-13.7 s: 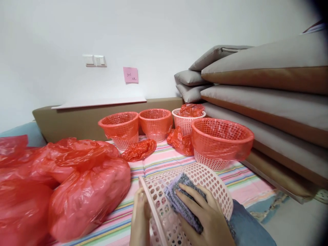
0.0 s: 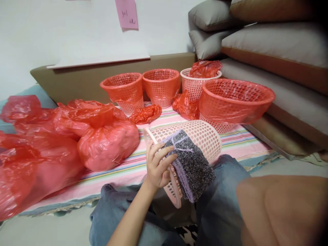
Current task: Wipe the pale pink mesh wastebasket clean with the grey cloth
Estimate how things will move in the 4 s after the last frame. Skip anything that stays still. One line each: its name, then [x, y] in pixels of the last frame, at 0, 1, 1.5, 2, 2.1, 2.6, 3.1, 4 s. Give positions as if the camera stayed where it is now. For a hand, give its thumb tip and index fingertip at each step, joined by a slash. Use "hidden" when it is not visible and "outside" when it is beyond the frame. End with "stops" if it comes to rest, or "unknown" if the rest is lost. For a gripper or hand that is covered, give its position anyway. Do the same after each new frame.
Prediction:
grey cloth with purple edging: [189, 165] [189, 166] [188, 162] [185, 160] [183, 160] [180, 156] [182, 151] [185, 145]
left hand: [169, 171]/[178, 155] [166, 173]/[175, 158] [165, 174]/[174, 158] [166, 173]/[174, 157] [166, 173]/[175, 157] [164, 171]/[164, 159] [164, 169]/[166, 157] [165, 170]/[170, 159]

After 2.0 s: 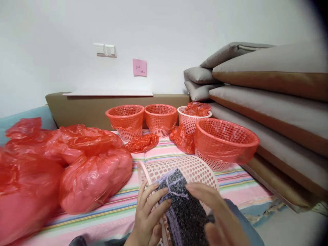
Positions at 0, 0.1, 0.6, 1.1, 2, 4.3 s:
grey cloth with purple edging: [182, 208] [179, 208] [177, 202] [179, 194] [182, 187] [189, 178]
left hand: [160, 226]/[170, 203] [161, 227]/[171, 203] [158, 223]/[159, 205] [159, 219]/[161, 202] [159, 221]/[166, 204] unknown
right hand: [190, 229]/[181, 196] [181, 225]/[175, 196] [173, 212]/[168, 188] [176, 200]/[173, 180] [180, 183]/[174, 167] [181, 172]/[178, 160]

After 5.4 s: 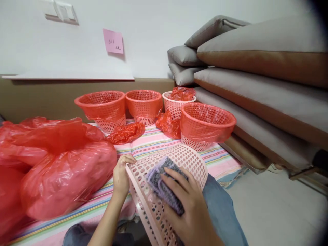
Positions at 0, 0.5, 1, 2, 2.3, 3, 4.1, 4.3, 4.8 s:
pale pink mesh wastebasket: [168, 187] [167, 189] [167, 191] [158, 180] [160, 184] [161, 187] [165, 187] [167, 187] [173, 194]
grey cloth with purple edging: [169, 185] [188, 177] [191, 176] [166, 190] [191, 165] [188, 162] [179, 202] [182, 188] [198, 162]
right hand: [165, 198]/[160, 176] [185, 178]/[181, 163] [188, 177]/[186, 164] [165, 206]/[159, 185] [188, 162]/[186, 151] [182, 158]/[181, 148] [176, 231]/[169, 204] [181, 202]/[173, 182] [194, 158]/[190, 148]

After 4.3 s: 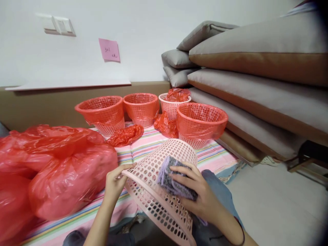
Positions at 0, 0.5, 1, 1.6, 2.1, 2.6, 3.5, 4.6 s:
pale pink mesh wastebasket: [165, 183] [170, 188] [171, 193] [164, 179] [169, 181] [166, 183] [165, 183] [171, 185]
grey cloth with purple edging: [177, 180] [193, 158] [180, 174] [165, 186] [155, 179] [161, 172] [173, 168] [155, 191]
left hand: [129, 173]/[133, 168] [140, 179]/[144, 174] [143, 181]/[148, 173] [149, 174]/[155, 169] [138, 151]/[143, 147] [143, 143]/[140, 149] [144, 147]/[140, 151] [145, 150]/[141, 155]
right hand: [176, 194]/[168, 176] [189, 155]/[185, 146] [181, 182]/[168, 168] [169, 200]/[155, 184] [147, 188]/[140, 170] [156, 176]/[151, 160] [171, 173]/[166, 158] [148, 205]/[138, 186]

